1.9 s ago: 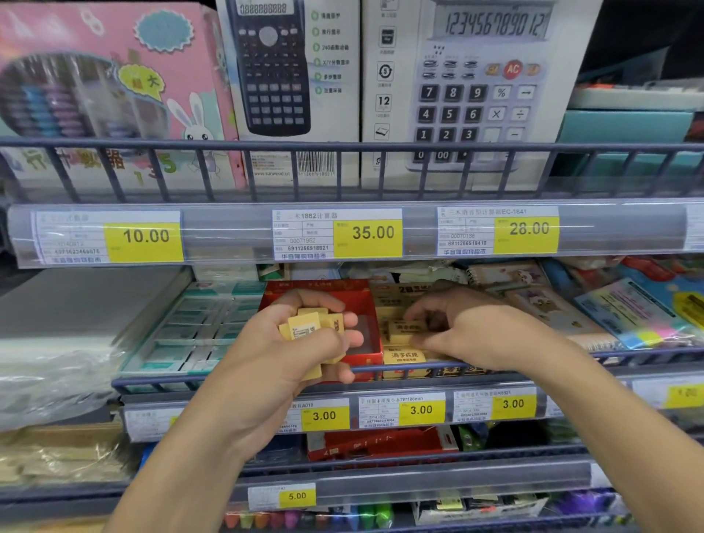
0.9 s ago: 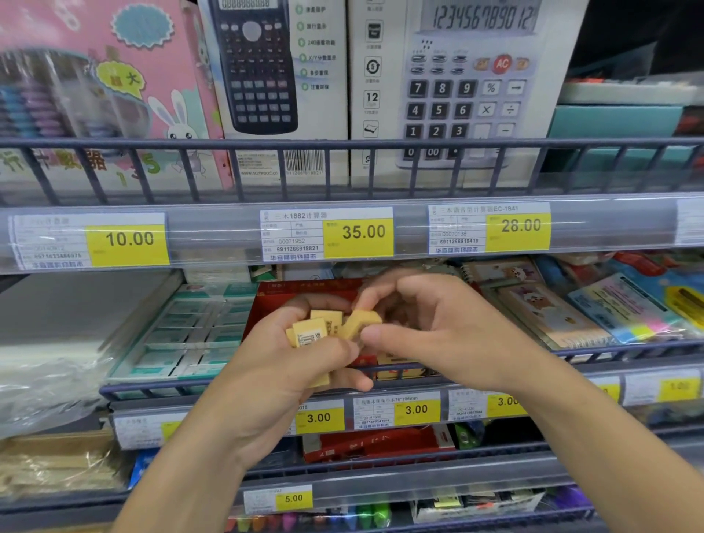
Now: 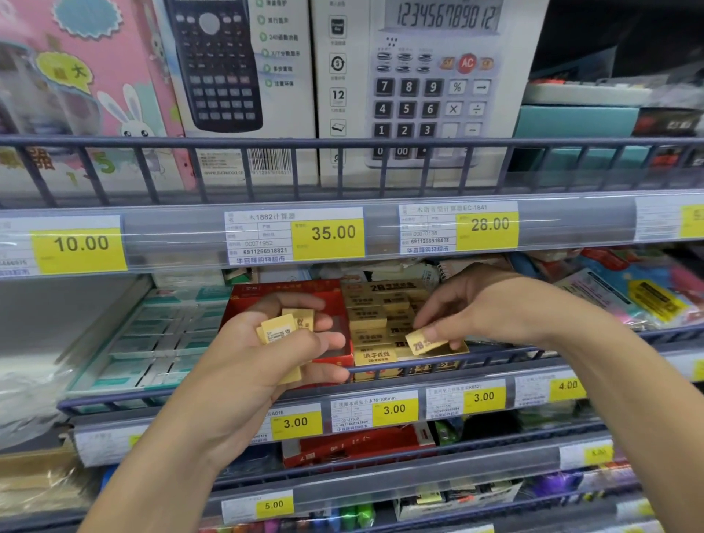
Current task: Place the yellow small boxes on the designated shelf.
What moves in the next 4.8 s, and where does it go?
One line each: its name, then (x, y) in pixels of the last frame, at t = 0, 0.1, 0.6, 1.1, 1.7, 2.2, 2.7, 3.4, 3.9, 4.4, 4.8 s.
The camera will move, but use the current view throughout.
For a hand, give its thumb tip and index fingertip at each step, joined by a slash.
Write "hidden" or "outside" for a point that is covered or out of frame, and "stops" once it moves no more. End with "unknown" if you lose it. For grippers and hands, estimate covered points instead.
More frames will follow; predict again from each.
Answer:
bunch of small yellow boxes: (284, 335) (286, 335) (287, 333) (296, 336) (300, 348) (294, 346) (276, 330) (270, 324) (280, 344) (290, 339) (278, 364)
small yellow box: (426, 341) (423, 348) (415, 353) (413, 355) hidden hidden hidden hidden hidden hidden hidden
small yellow box: hidden hidden hidden (313, 321) (330, 331) (331, 333) (346, 306) (385, 321) hidden hidden hidden
small yellow box: hidden hidden hidden hidden hidden hidden hidden hidden hidden (298, 332) (338, 334)
left hand: (329, 348)/(325, 317) (328, 348)/(327, 317) (331, 345)/(329, 315) (338, 347)/(338, 315) (343, 361)/(340, 347) (336, 353)/(337, 350) (324, 320)/(326, 312) (328, 318)/(308, 329) (323, 308)/(295, 336) (340, 322)/(343, 320) (328, 339)/(348, 332)
right hand: (419, 330)/(416, 327) (413, 340)/(415, 336) (406, 347)/(416, 346) (395, 349)/(403, 346) (338, 336)/(329, 320) (334, 329)/(315, 311) (362, 312)/(354, 290) (388, 329)/(383, 309) (366, 335)/(361, 314) (315, 363)/(299, 298) (341, 351)/(341, 302)

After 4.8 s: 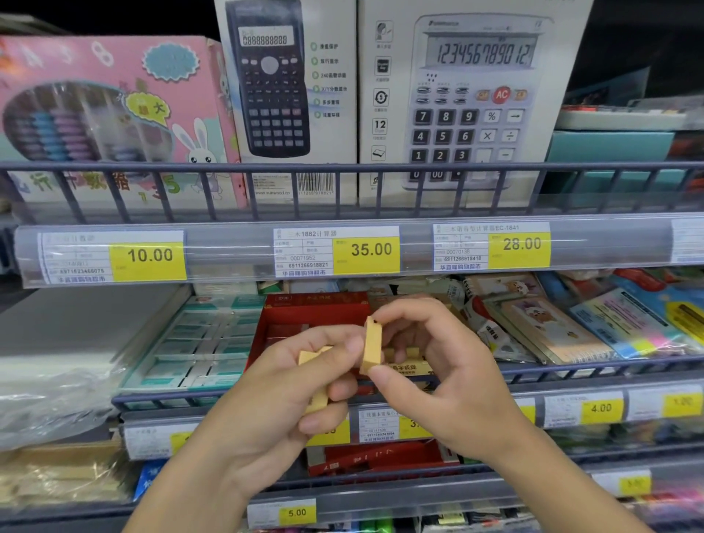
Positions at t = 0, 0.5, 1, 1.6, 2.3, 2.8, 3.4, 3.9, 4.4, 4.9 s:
bunch of small yellow boxes: (315, 371) (316, 354) (319, 356) (326, 357) hidden hidden hidden hidden hidden hidden
small yellow box: (372, 345) (378, 350) (460, 322) (458, 345) hidden hidden hidden hidden hidden hidden
small yellow box: hidden hidden hidden hidden (367, 367) (378, 358) (416, 322) (402, 360) (410, 362) (410, 362)
small yellow box: hidden hidden hidden hidden hidden (335, 356) (312, 348) (327, 336) (353, 340) (444, 308)
left hand: (363, 349)/(380, 344) (373, 357)/(374, 334) (352, 354)/(334, 341) (356, 367)/(354, 328) (383, 344)/(384, 335) (378, 343)/(382, 350) (323, 354)/(338, 334) (339, 344)/(339, 327) (363, 356)/(355, 328) (392, 333)/(380, 326)
right hand: (374, 361)/(375, 314) (383, 376)/(375, 322) (465, 330)/(458, 311) (450, 358)/(446, 340) (369, 399)/(353, 335) (386, 377)/(366, 319) (429, 333)/(418, 312) (409, 359)/(402, 351) (393, 354)/(378, 313) (442, 329)/(446, 320)

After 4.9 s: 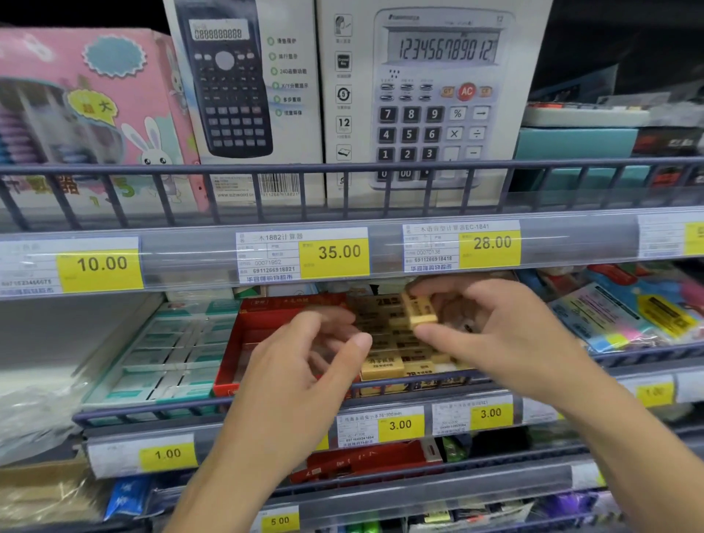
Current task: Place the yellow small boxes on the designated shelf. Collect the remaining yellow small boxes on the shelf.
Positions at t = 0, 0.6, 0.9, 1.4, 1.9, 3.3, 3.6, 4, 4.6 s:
small yellow box: (419, 309) (449, 356) (443, 358) (425, 315) (413, 343) hidden hidden hidden hidden
left hand: (365, 337)/(354, 329) (391, 384)/(382, 371) (390, 384)/(382, 370) (390, 384)/(382, 370) (390, 383)/(383, 371) (388, 385)/(381, 372) (371, 377)/(369, 345) outside/(336, 521) outside
right hand: (417, 330)/(421, 321) (445, 359)/(431, 350) (441, 356)/(426, 351) (431, 313)/(425, 312) (414, 351)/(416, 337) (422, 351)/(416, 356) (430, 343)/(422, 339) outside outside

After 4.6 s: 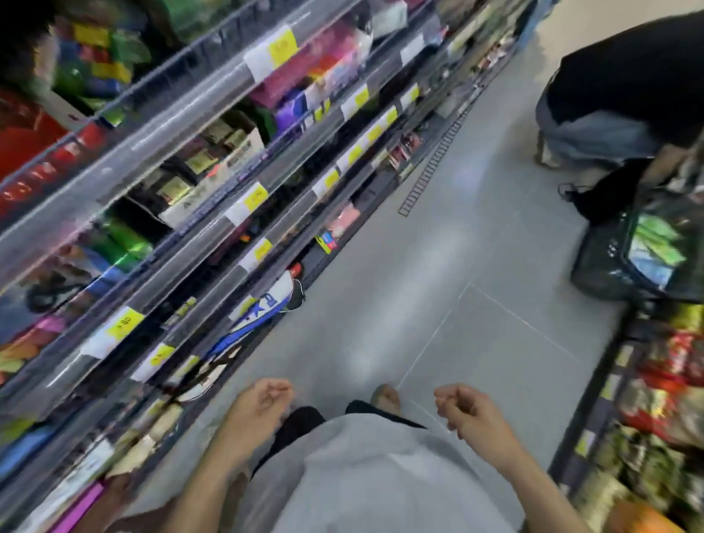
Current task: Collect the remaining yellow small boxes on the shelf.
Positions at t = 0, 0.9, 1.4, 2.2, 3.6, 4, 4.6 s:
left hand: (288, 398)/(291, 393) (411, 190)/(412, 188) (448, 85)/(448, 84) outside outside outside outside
right hand: (440, 403)/(433, 403) (529, 220)/(523, 214) (536, 111)/(531, 107) outside outside outside outside

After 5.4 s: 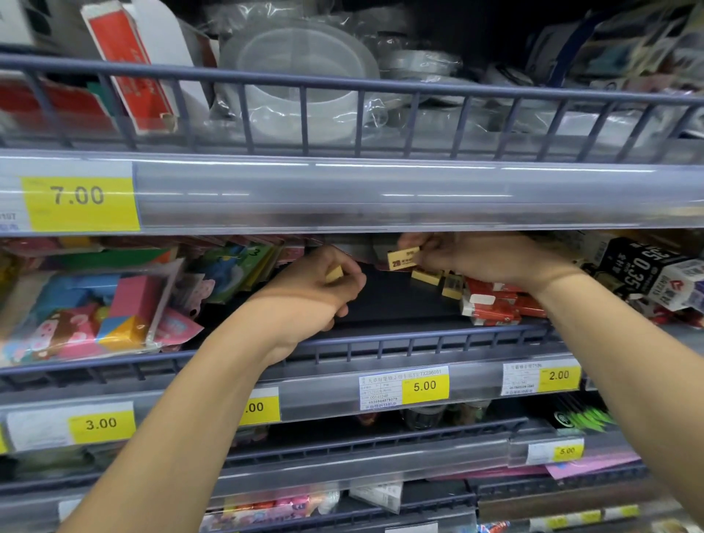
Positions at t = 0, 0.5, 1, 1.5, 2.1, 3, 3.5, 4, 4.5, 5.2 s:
small yellow box: (404, 258) (348, 285) hidden hidden hidden hidden hidden hidden hidden hidden
small yellow box: hidden hidden (433, 263) (429, 266) (357, 261) hidden hidden hidden hidden hidden
small yellow box: (426, 277) (426, 277) (426, 277) (426, 277) (429, 275) (432, 273) (379, 264) (350, 270) hidden hidden
small yellow box: (452, 289) (452, 289) (452, 289) (452, 289) (452, 289) (452, 289) (452, 289) (452, 289) (452, 289) (425, 283)
left hand: (363, 275)/(360, 276) (376, 296)/(373, 286) (372, 277)/(364, 283) (371, 280)/(368, 277) (367, 277)/(367, 253) (362, 281)/(362, 271) (359, 273)/(359, 259) (361, 302)/(361, 255) (370, 291)/(363, 270) (370, 290)/(363, 270)
right hand: (412, 255)/(395, 248) (361, 285)/(349, 266) (422, 270)/(412, 251) (427, 278)/(411, 271) (359, 282)/(354, 255) (430, 271)/(418, 268) (373, 248)/(379, 256) (346, 264)/(356, 255) (415, 256)/(413, 252) (423, 298)/(408, 276)

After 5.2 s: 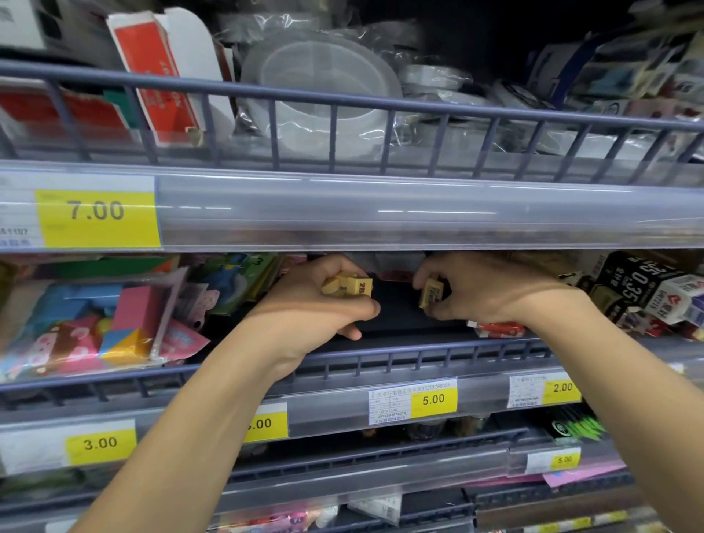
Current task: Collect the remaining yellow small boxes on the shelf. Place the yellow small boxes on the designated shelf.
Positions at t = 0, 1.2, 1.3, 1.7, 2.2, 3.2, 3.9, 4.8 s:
bunch of small yellow boxes: (347, 287) outside outside outside hidden hidden hidden hidden
small yellow box: (430, 295) outside outside outside outside outside outside hidden
left hand: (379, 302)/(373, 282) outside outside outside outside unknown
right hand: (428, 310)/(413, 287) outside outside outside outside outside outside unknown

